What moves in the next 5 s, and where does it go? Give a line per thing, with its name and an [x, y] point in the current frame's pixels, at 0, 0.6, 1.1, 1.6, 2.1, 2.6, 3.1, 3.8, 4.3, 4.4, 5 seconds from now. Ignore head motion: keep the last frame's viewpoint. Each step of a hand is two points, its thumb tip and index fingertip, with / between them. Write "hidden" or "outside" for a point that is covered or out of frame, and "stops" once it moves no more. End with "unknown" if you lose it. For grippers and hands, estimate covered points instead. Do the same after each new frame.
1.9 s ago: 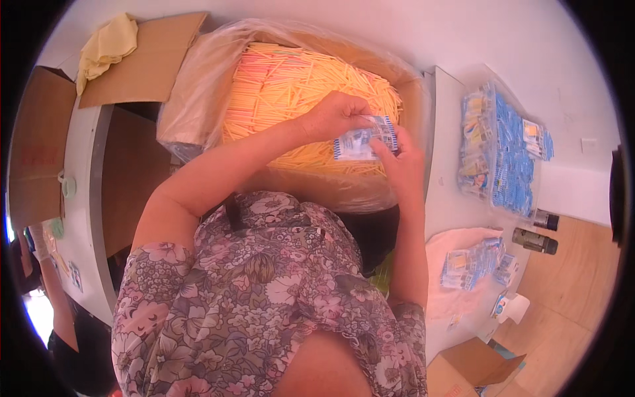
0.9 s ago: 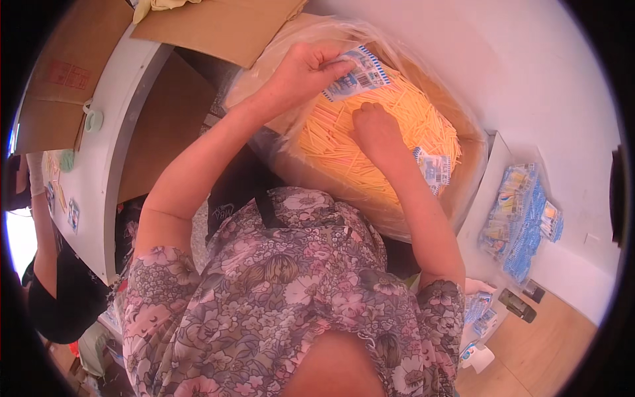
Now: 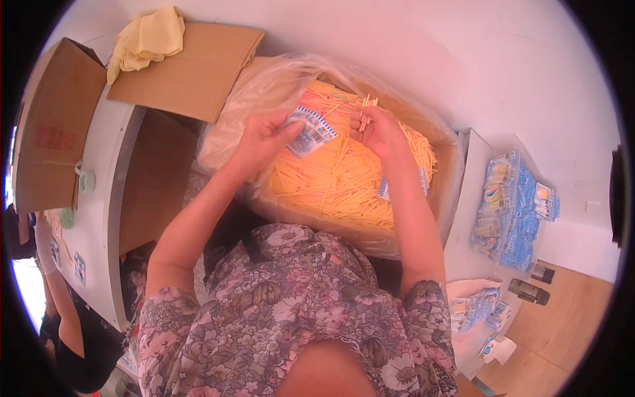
blue and white plastic pouch: [309, 132] [357, 166] [370, 201] [299, 136] [292, 146] [296, 151] [298, 142] [359, 206] [351, 206] [351, 208] [363, 213]
bunch of yellow and pink sticks: [366, 113] [360, 126] [388, 169] [298, 102] [290, 113] [297, 119] [300, 108] [369, 179] [362, 173] [363, 173] [370, 182]
left hand: [300, 128]/[309, 124] [357, 162]/[360, 162] [368, 193]/[374, 185] [294, 130]/[303, 128] [286, 137]/[296, 134] [292, 144]/[300, 142] [298, 136]/[307, 138] [358, 198]/[364, 195] [358, 200]/[363, 198] [357, 200]/[362, 197] [356, 207]/[364, 204]
right hand: [360, 106]/[357, 109] [365, 117]/[346, 114] [368, 159]/[379, 164] [342, 181]/[346, 175] [326, 184]/[326, 182] [337, 182]/[338, 180] [367, 179]/[368, 177] [379, 191]/[369, 187] [363, 208]/[353, 208] [364, 211]/[361, 206] [375, 204]/[379, 199]

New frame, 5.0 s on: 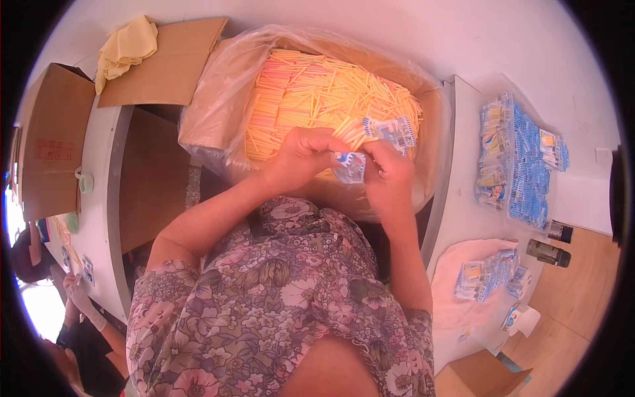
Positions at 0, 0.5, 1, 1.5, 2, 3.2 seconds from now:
blue and white plastic pouch: [349, 167] [352, 182] [356, 183] [359, 188] [363, 196] [369, 150]
bunch of yellow and pink sticks: [350, 135] [357, 151] [358, 150] [380, 148] [378, 160] [401, 162]
left hand: [341, 162]/[348, 157] [339, 166]/[349, 165] [338, 170]/[353, 169] [353, 177]/[359, 172] [354, 184]/[365, 182] [352, 152]/[357, 149]
right hand: [360, 157]/[362, 151] [353, 157]/[357, 147] [355, 158]/[361, 157] [371, 128]/[380, 137] [363, 145]/[376, 154] [395, 136]/[398, 147]

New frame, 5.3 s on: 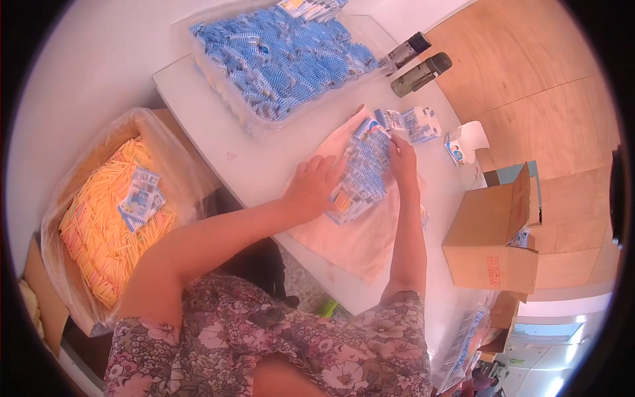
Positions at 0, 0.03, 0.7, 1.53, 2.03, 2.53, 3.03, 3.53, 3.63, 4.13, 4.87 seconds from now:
stack of filled blue pouches: [361, 174] [360, 172] [359, 186] [346, 185] [356, 191] [357, 180] outside outside outside stops
left hand: [333, 206]/[345, 159] [332, 206]/[343, 159] [339, 206]/[346, 141] [335, 206]/[345, 152] [338, 211]/[354, 149] [305, 204]/[319, 139] [281, 186]/[290, 149] [285, 186]/[291, 158] [282, 185]/[288, 158] [281, 182]/[287, 157] [277, 182]/[283, 165]
right hand: [391, 143]/[395, 134] [389, 144]/[393, 135] [378, 169]/[378, 162] [331, 210]/[355, 161] [331, 200]/[357, 168] [341, 188]/[361, 157] outside outside/[310, 8] [289, 0]/[311, 6] outside [285, 6]/outside

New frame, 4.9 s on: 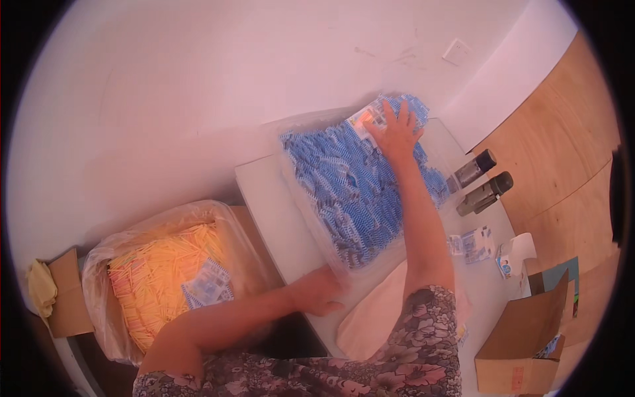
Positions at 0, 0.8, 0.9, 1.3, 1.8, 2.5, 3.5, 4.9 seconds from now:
stack of filled blue pouches: [377, 118] [377, 140] stops
blue and white plastic pouch: hidden [206, 276] [213, 275] [216, 275] [152, 277] [100, 293] [108, 306] [172, 343]
left hand: [340, 306]/[348, 291] [258, 305]/[255, 294] [224, 277]/[215, 263] [217, 267]/[214, 259] [153, 270]/[160, 271] [103, 294]/[106, 287] [109, 306]/[116, 302] [177, 333]/[181, 331]
right hand: [368, 125]/[387, 103] [312, 288]/[301, 278] [289, 308]/[278, 300] [248, 293]/[244, 277] [169, 264]/[178, 272] [155, 333]/[155, 329] [154, 323]/[153, 319] [163, 312]/[166, 272]

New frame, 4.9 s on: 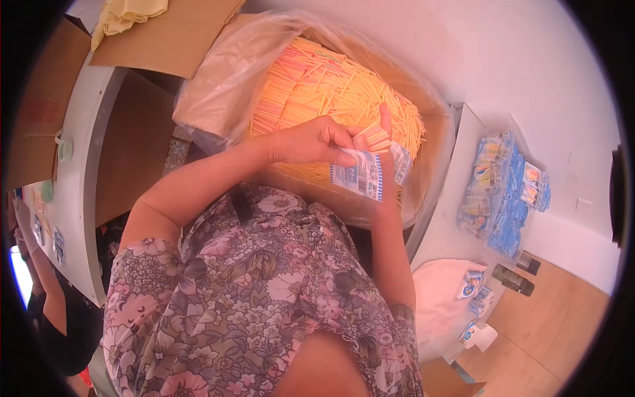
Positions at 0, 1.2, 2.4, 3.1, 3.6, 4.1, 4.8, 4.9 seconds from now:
blue and white plastic pouch: [357, 174] [368, 161] [384, 164] [383, 157] [381, 161] [401, 187] [448, 281] [451, 291]
bunch of yellow and pink sticks: [373, 139] [410, 185] [412, 179] [415, 175] [418, 169] [394, 190] [445, 283] [449, 292]
left hand: [353, 165]/[355, 166] [357, 149]/[355, 154] [359, 154]/[366, 152] [355, 149]/[360, 148] [356, 152]/[360, 154] [362, 150]/[363, 154] [383, 143]/[386, 135] [392, 136]/[394, 132]
right hand: [359, 136]/[381, 108] [406, 163]/[403, 167] [408, 148]/[406, 157] [399, 147]/[402, 154] [389, 145]/[396, 150] [397, 185]/[410, 173] [459, 254]/[471, 252] [445, 211]/[455, 206]

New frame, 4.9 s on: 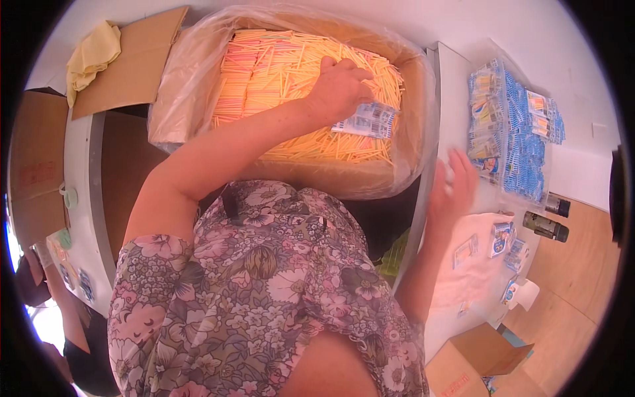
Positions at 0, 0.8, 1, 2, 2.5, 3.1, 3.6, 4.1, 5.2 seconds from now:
blue and white plastic pouch: [371, 116] [312, 135] [318, 133] [312, 119] [348, 120] [369, 175] [357, 147] [363, 136] [371, 142]
bunch of yellow and pink sticks: hidden hidden hidden [319, 79] [335, 88] [368, 139] [389, 146] [411, 153] [366, 148]
left hand: [366, 98]/[367, 94] [300, 144]/[298, 141] [303, 141]/[298, 140] [300, 128]/[305, 127] [337, 120]/[345, 120] [357, 171]/[364, 165] [348, 142]/[359, 139] [352, 138]/[357, 135] [368, 135]/[372, 142]
right hand: [444, 164]/[455, 156] [279, 64]/[280, 60] [284, 64]/[286, 60] [317, 61]/[313, 77] [333, 83]/[322, 69] [352, 128]/[361, 130] [375, 147]/[383, 149] [410, 118]/[413, 132] [397, 126]/[402, 103]

